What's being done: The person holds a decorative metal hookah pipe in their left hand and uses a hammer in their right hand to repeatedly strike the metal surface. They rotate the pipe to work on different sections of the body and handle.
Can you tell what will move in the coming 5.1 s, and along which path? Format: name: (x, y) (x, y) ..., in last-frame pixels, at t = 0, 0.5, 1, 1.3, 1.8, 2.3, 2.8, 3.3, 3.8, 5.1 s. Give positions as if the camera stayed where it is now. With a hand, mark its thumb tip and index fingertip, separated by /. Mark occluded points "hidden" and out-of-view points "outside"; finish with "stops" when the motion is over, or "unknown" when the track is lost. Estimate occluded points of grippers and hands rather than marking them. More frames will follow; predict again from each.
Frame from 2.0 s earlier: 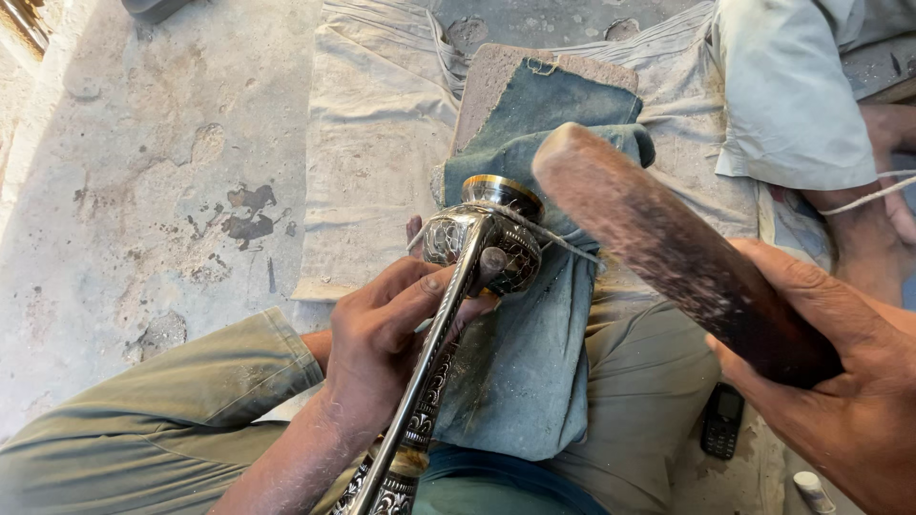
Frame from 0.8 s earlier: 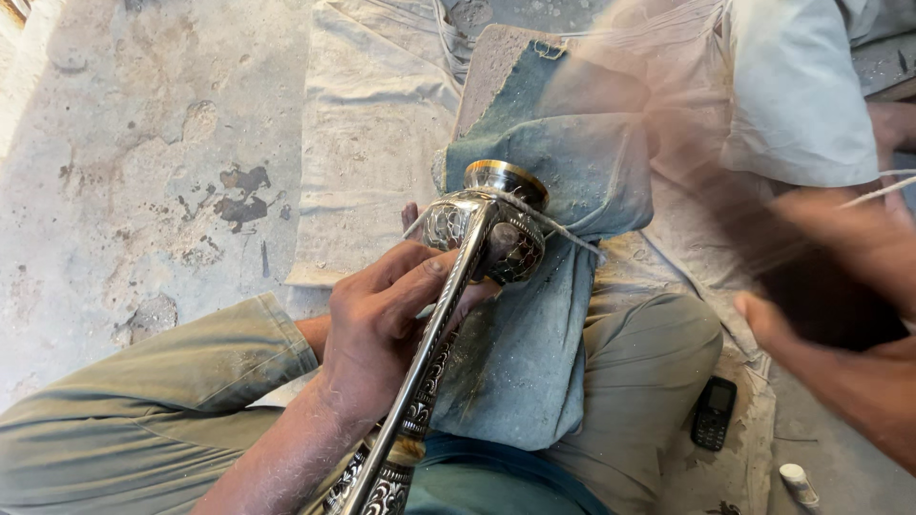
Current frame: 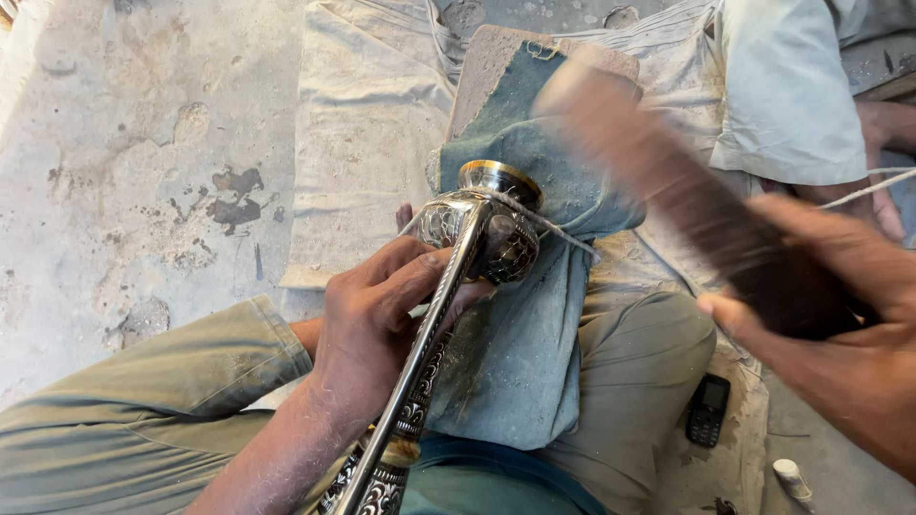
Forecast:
engraved metal hookah pipe: (444, 308) (442, 305) (444, 302) (443, 306) (440, 311) (482, 387) (466, 340) stops
wooden mallet stick: (701, 207) (695, 211) (863, 171) (770, 177) (655, 253) (638, 365) (662, 362) (657, 388) (629, 365) (616, 366)
small metal chisel: (490, 246) (493, 240) (498, 240) (495, 248) (498, 287) (640, 287) (601, 312) stops
left hand: (479, 289)/(476, 245) (476, 297)/(479, 245) (470, 292)/(481, 244) (473, 299)/(481, 247) (454, 317)/(479, 282) (589, 322)/(638, 285) (592, 288)/(575, 294) (584, 289)/(565, 296) (582, 287)/(561, 295) (581, 287)/(557, 293)
right hand: (723, 312)/(714, 216) (731, 315)/(732, 220) (723, 309)/(739, 252) (725, 306)/(748, 250) (686, 324)/(706, 248) (608, 396)/(618, 365) (603, 413)/(630, 393) (580, 422)/(599, 408) (583, 418)/(602, 404) (574, 413)/(592, 405)

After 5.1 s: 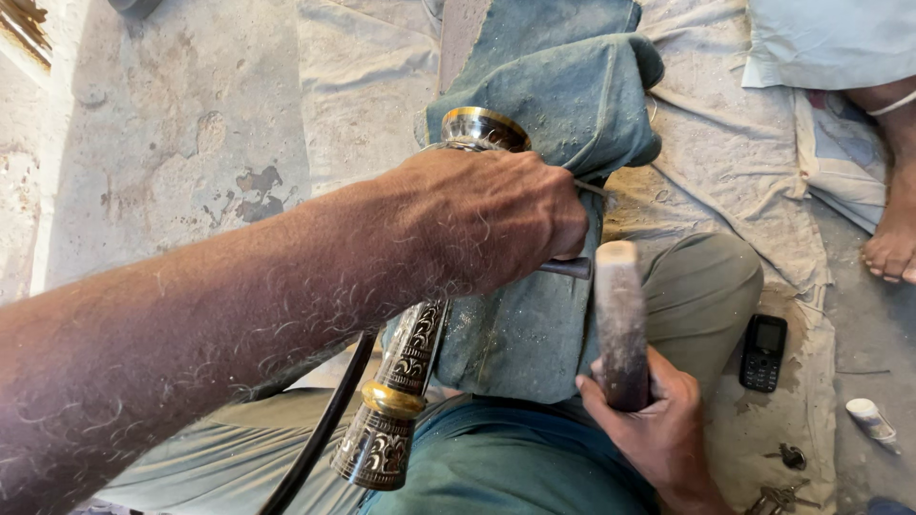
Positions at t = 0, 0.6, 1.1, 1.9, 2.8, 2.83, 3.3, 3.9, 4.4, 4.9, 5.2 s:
engraved metal hookah pipe: (428, 309) (428, 310) (428, 311) (420, 312) (422, 310) (422, 310) (421, 307) (418, 304) (424, 266) (429, 288) (428, 286)
wooden mallet stick: (621, 332) (619, 338) (725, 354) (670, 342) (684, 356) (676, 353) (746, 345) (617, 339) (699, 327) (703, 296) (747, 257)
small metal chisel: (561, 266) (561, 272) (561, 272) (553, 276) (556, 274) (557, 275) (561, 269) (546, 270) (513, 58) (446, 230) (455, 236)
left hand: (543, 245)/(521, 256) (537, 248)/(522, 258) (535, 246)/(516, 255) (537, 245)/(508, 259) (532, 242)/(522, 252) (534, 245)/(519, 254) (536, 253)/(562, 263) (540, 242)/(557, 259) (514, 159)/(516, 135) (425, 277)/(443, 238) (452, 271)/(460, 231)
right hand: (582, 387)/(599, 376) (580, 392)/(598, 385) (609, 370)/(622, 376) (568, 395)/(583, 388) (594, 382)/(617, 376) (595, 383)/(617, 376) (622, 361)/(642, 360) (580, 389)/(604, 383) (640, 350)/(663, 337) (650, 356)/(672, 322) (640, 372)/(658, 336)

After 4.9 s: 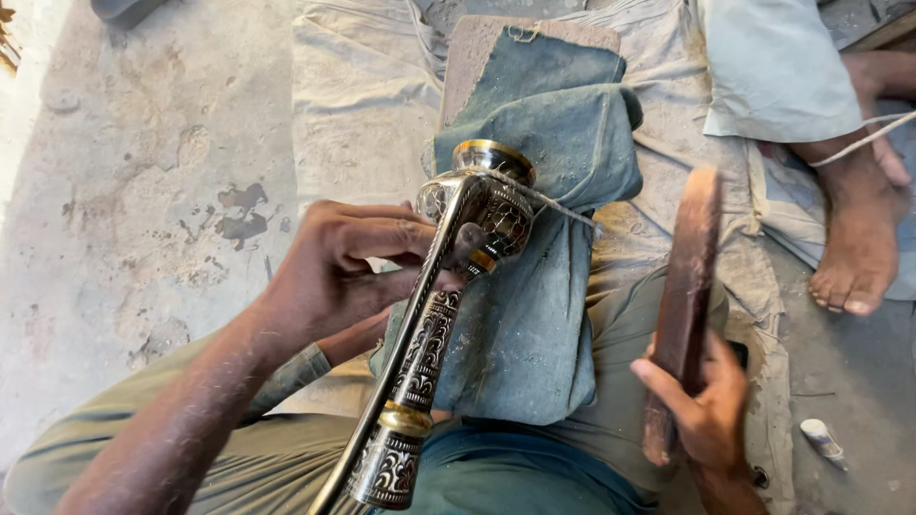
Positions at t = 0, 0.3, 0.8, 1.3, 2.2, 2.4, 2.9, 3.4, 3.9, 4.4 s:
wooden mallet stick: (684, 312) (728, 278) (690, 195) (651, 227) (750, 197) (734, 204) (690, 231) (671, 244) (768, 211) (789, 218)
small metal chisel: (464, 243) (472, 250) (469, 215) (485, 228) (490, 242) (493, 242) (498, 238) (494, 244) (499, 248) (504, 248)
left hand: (441, 287)/(460, 251) (467, 282)/(478, 244) (462, 264)/(466, 231) (461, 267)/(474, 241) (467, 276)/(474, 246) (467, 278)/(474, 247) (466, 277)/(476, 244) (471, 278)/(480, 247) stops
right hand: (635, 367)/(655, 335) (630, 381)/(647, 348) (758, 275)/(780, 215) (740, 291)/(743, 230) (726, 291)/(743, 251) (710, 289)/(727, 252) (734, 301)/(753, 263) (733, 302)/(754, 273) (725, 284)/(743, 253) (714, 293)/(736, 257)

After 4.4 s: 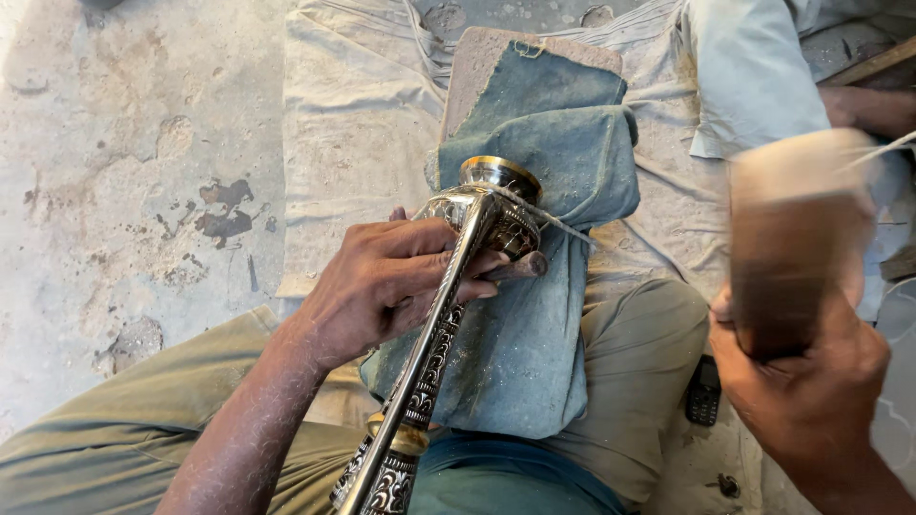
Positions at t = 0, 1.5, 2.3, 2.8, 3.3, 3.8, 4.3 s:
engraved metal hookah pipe: (445, 312) (445, 306) (435, 313) (444, 289) (437, 294) (431, 292) (490, 294)
wooden mallet stick: (787, 250) (815, 380) (645, 300) (609, 407) hidden hidden hidden
small metal chisel: (515, 267) (511, 264) (516, 258) (344, 274) (359, 332) (375, 337) hidden
left hand: (475, 300)/(493, 269) (476, 293)/(496, 262) (479, 296)/(499, 260) (343, 306)/(356, 298) (336, 368)/(389, 344) (360, 359)/(415, 360) (453, 375)/(494, 377)
right hand: (712, 318)/(736, 284) (611, 359)/(666, 323) (677, 368)/(706, 362) (610, 438)/(627, 394) (468, 453)/(462, 434) (488, 435)/(481, 419) outside/(559, 491)

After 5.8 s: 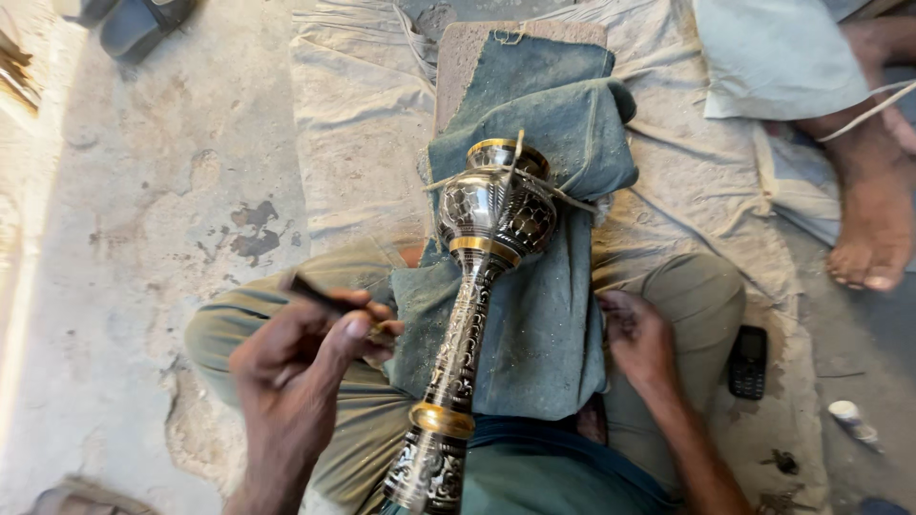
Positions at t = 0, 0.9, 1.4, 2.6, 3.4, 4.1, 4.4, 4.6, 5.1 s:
engraved metal hookah pipe: (474, 286) (478, 298) (484, 299) (484, 300) (481, 294) (483, 292) (487, 288) (496, 286) (497, 288)
wooden mallet stick: hidden (649, 349) (872, 112) (554, 167) (565, 127) (601, 145) (541, 168) (548, 176) (529, 121)
small metal chisel: (326, 300) (482, 226) (488, 226) (506, 226) (487, 221) (480, 222) (484, 225) (491, 231) (492, 219)
left hand: (357, 320)/(367, 306) (490, 264)/(487, 227) (495, 266)/(479, 201) (498, 268)/(497, 204) (492, 255)/(486, 187) (490, 264)/(475, 202) (495, 263)/(479, 210) (499, 259)/(483, 207) (501, 261)/(490, 196)
right hand: (616, 311)/(610, 287) (622, 368)/(626, 336) (750, 288)/(800, 199) (670, 201)/(646, 99) (689, 210)/(676, 89) (731, 212)/(691, 94) (702, 235)/(659, 100) (693, 226)/(648, 98) (705, 218)/(673, 87)

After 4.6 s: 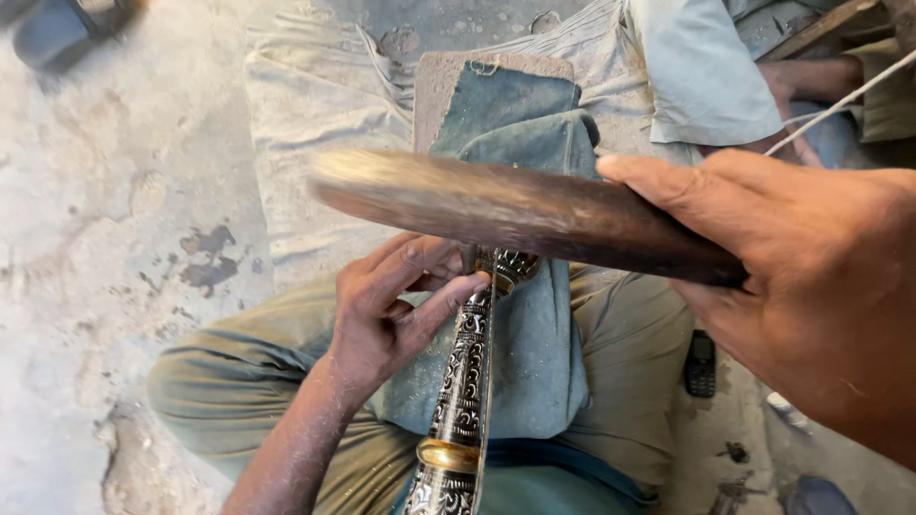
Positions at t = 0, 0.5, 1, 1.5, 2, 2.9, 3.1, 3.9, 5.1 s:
engraved metal hookah pipe: (474, 312) (475, 314) (480, 309) (467, 317) (465, 316) (462, 313) (459, 317) (444, 318) (386, 347)
wooden mallet stick: (530, 215) (512, 166) (570, 133) (588, 104) (540, 94) (542, 141) (641, 92) (810, 261) (726, 147)
small metal chisel: (469, 260) (470, 249) (440, 254) (441, 249) (435, 244) (440, 236) (433, 241) (439, 251) (411, 274)
left hand: (477, 287)/(462, 238) (479, 288)/(468, 227) (467, 285)/(450, 233) (460, 290)/(434, 233) (456, 285)/(431, 229) (458, 283)/(432, 226) (457, 283)/(433, 229) (452, 290)/(444, 238) (409, 320)/(408, 250)
right hand: (658, 259)/(619, 151) (667, 252)/(641, 144) (647, 245)/(631, 145) (654, 197)/(619, 128) (634, 190)/(588, 121) (663, 220)/(601, 148) (650, 199)/(641, 179) (696, 326)/(710, 225) (774, 300)/(742, 242)

